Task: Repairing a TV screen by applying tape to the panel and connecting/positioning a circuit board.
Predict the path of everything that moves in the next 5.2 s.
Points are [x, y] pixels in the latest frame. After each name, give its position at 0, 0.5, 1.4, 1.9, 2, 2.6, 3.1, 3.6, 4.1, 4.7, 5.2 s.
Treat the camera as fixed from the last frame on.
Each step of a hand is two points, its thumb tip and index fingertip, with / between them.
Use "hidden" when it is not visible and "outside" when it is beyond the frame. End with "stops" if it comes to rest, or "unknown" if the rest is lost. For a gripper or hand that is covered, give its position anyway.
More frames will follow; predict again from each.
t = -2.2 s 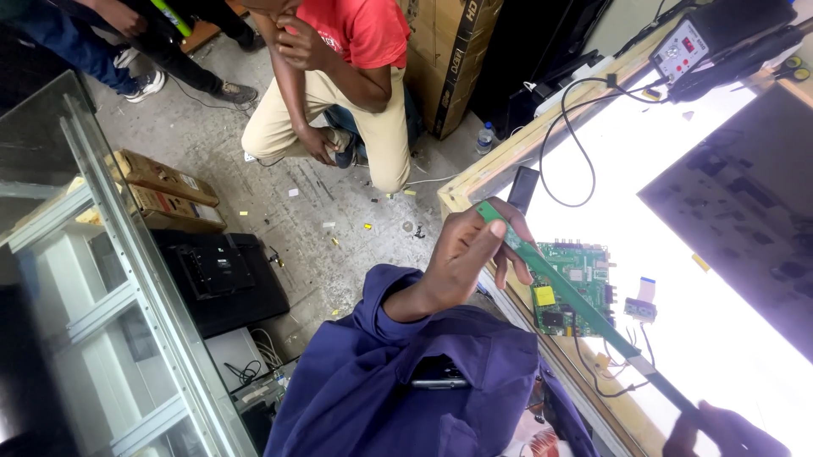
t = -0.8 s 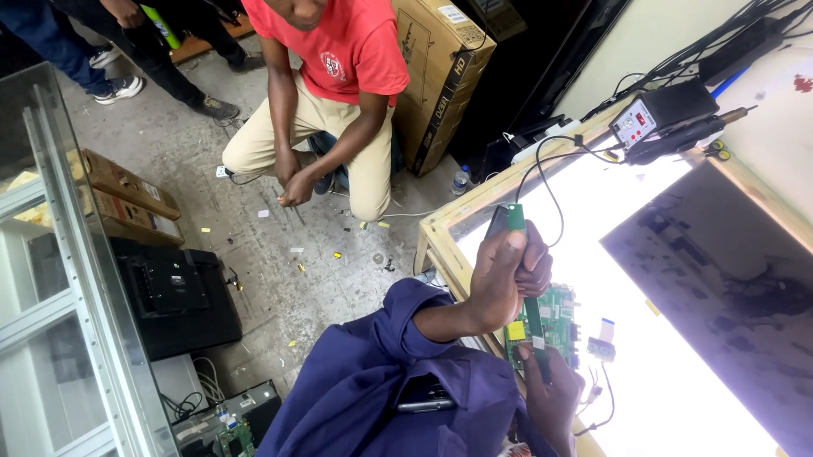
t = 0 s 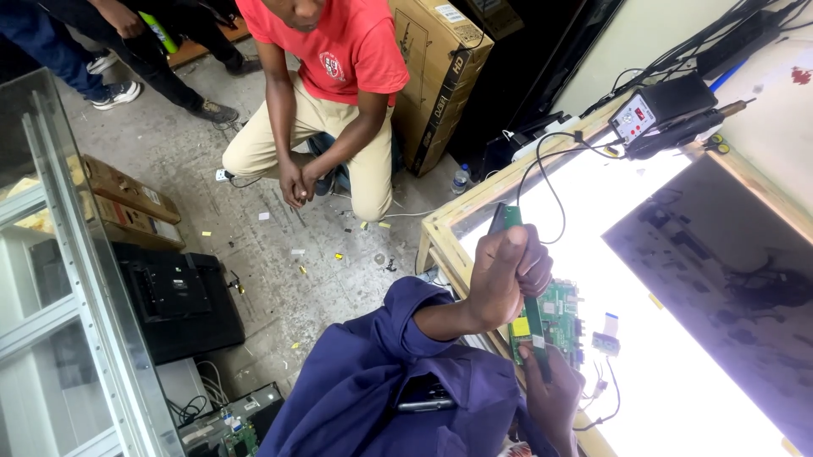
long narrow green circuit board: [531, 308] [529, 305] [543, 266] [540, 272] [540, 273] [537, 281] [536, 283] [535, 280] [533, 296] [525, 285] [516, 275]
left hand: [516, 236]/[519, 273] [513, 228]/[521, 269] [540, 256]/[566, 245] [559, 252]/[542, 270] [560, 251]/[540, 272] [553, 258]/[538, 277] [550, 257]/[541, 278] [545, 257]/[537, 277] [543, 253]/[531, 276] [544, 258]/[534, 270] [514, 228]/[506, 251]
right hand: [524, 352]/[525, 357] [522, 350]/[522, 344] [546, 278]/[510, 265] [540, 272]/[510, 297] [542, 271]/[509, 302] [538, 279]/[507, 305] [542, 287]/[509, 308] [532, 281]/[510, 309] [545, 280]/[505, 312] [519, 289]/[491, 298] [512, 286]/[487, 293]

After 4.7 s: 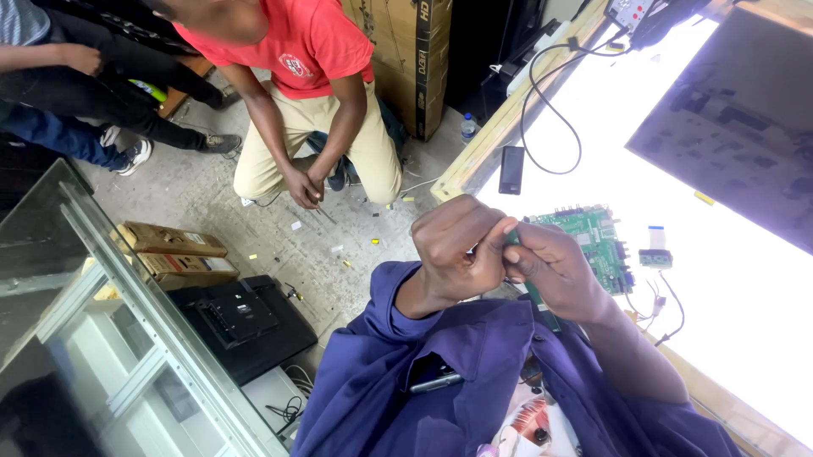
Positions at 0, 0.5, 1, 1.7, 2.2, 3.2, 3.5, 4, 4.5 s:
long narrow green circuit board: [514, 244] [499, 238] [494, 224] [488, 218] [487, 221] [477, 225] [477, 225] [489, 223] [490, 227]
left hand: [515, 217]/[513, 229] [473, 195]/[479, 218] [483, 208]/[486, 231] [468, 198]/[498, 224] [473, 202]/[477, 213] [451, 202]/[490, 222] [462, 208]/[490, 221] [478, 220]/[507, 219] [486, 209]/[499, 220]
right hand: [515, 246]/[491, 262] [502, 248]/[482, 260] [495, 233]/[479, 249] [492, 228]/[477, 251] [489, 230]/[478, 257] [481, 233]/[475, 267] [479, 234]/[475, 266] [493, 234]/[478, 255] [492, 234]/[481, 262]

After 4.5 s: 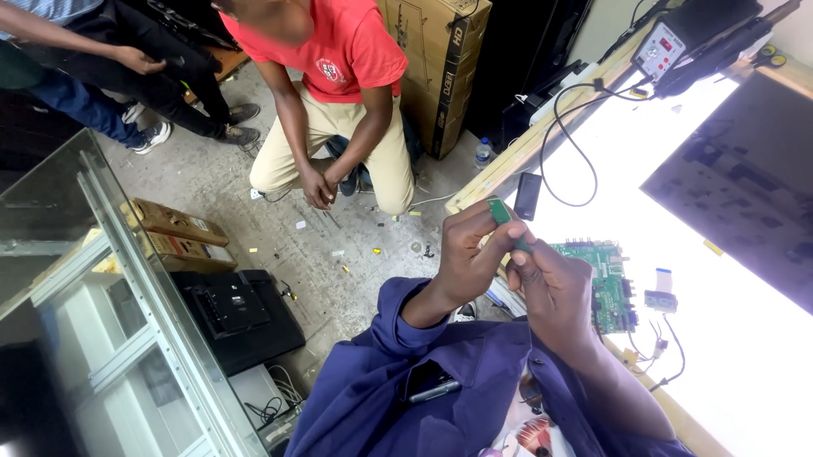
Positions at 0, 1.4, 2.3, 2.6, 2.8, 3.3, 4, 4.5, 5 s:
left hand: [520, 224]/[530, 237] [520, 230]/[543, 238] [529, 235]/[531, 232] [522, 232]/[540, 230] [519, 235]/[543, 230] [520, 256]/[520, 215] [511, 225]/[516, 237] [525, 244]/[522, 230] [511, 226]/[513, 237]
right hand: [521, 249]/[504, 276] [528, 247]/[519, 282] [531, 251]/[519, 287] [531, 249]/[519, 285] [531, 247]/[520, 286] [536, 242]/[522, 282] [528, 249]/[513, 282] [536, 250]/[517, 273] [528, 247]/[512, 280]

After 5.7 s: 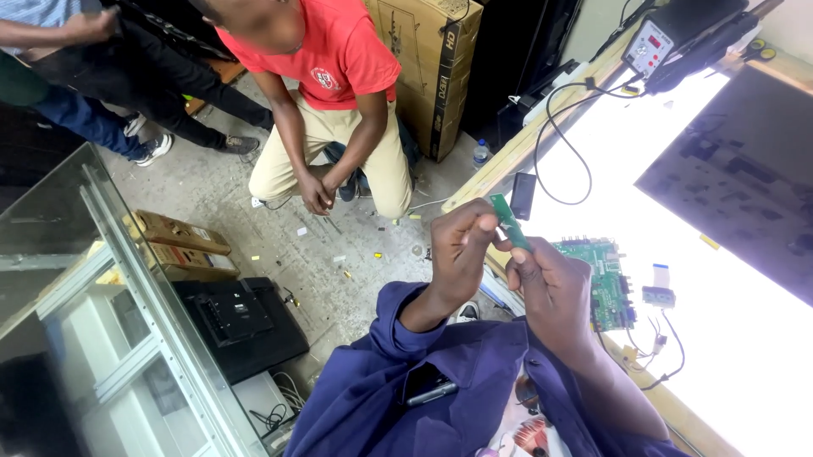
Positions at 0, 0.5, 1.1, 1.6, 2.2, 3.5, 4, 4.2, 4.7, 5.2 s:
long narrow green circuit board: [517, 237] [523, 238] [522, 239] [524, 236] [525, 237] [531, 228] [506, 238] [510, 243] [541, 268] [545, 266]
left hand: [487, 216]/[506, 238] [514, 229]/[522, 231] [515, 225]/[515, 243] [508, 228]/[520, 230] [519, 225]/[518, 234] [434, 212]/[447, 228] [431, 234]/[439, 241] [470, 253]/[469, 247] [470, 247]/[480, 232] [482, 260]/[485, 235]
right hand: [520, 243]/[498, 259] [526, 246]/[508, 265] [526, 247]/[507, 264] [530, 240]/[508, 261] [529, 242]/[509, 259] [537, 239]/[515, 242] [509, 247]/[487, 248] [509, 252]/[483, 252] [499, 261]/[492, 244] [489, 257]/[488, 255]

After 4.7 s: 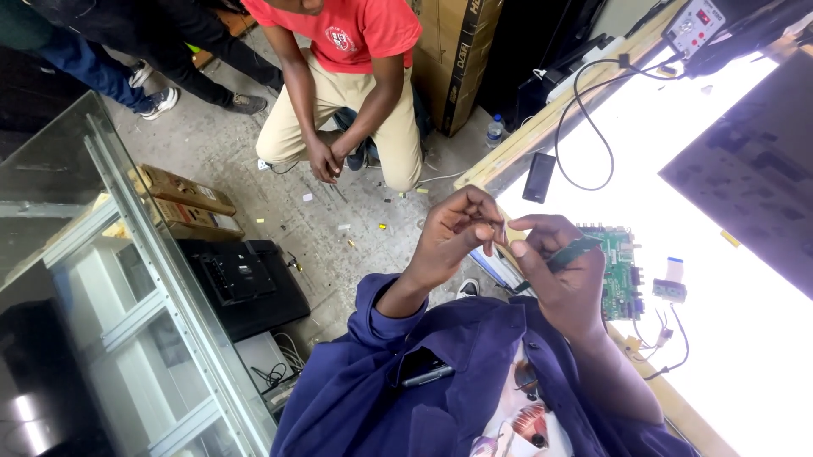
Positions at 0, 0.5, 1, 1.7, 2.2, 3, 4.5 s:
long narrow green circuit board: [563, 258] [568, 257] [569, 260] [574, 263] [605, 279] [591, 278] [586, 211]
left hand: [489, 230]/[500, 215] [500, 244]/[505, 218] [509, 245]/[507, 227] [460, 222]/[466, 225] [438, 203]/[440, 204] [448, 200]/[451, 190] [538, 259]/[547, 280]
right hand: [519, 247]/[512, 229] [509, 242]/[507, 239] [525, 236]/[513, 237] [535, 237]/[512, 228] [575, 247]/[554, 239] [563, 249]/[545, 243] [636, 181]/[570, 172]

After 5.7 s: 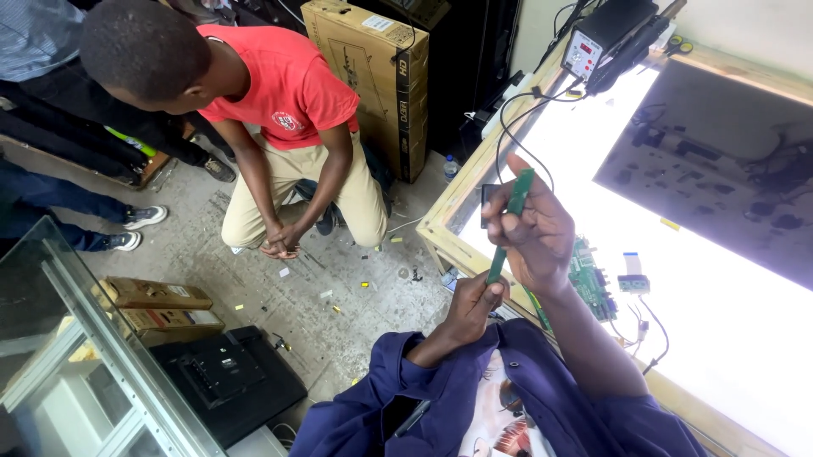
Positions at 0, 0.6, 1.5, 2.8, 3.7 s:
long narrow green circuit board: [511, 222] [490, 235] [564, 247] [606, 227] [561, 231]
left hand: [496, 282]/[510, 297] [490, 220]/[471, 150] [560, 192]/[566, 196] [621, 234]/[641, 238] [575, 228]/[611, 229]
right hand: [506, 221]/[511, 161] [493, 241]/[474, 265] [561, 241]/[529, 250] [652, 242]/[588, 189] [554, 271]/[539, 290]

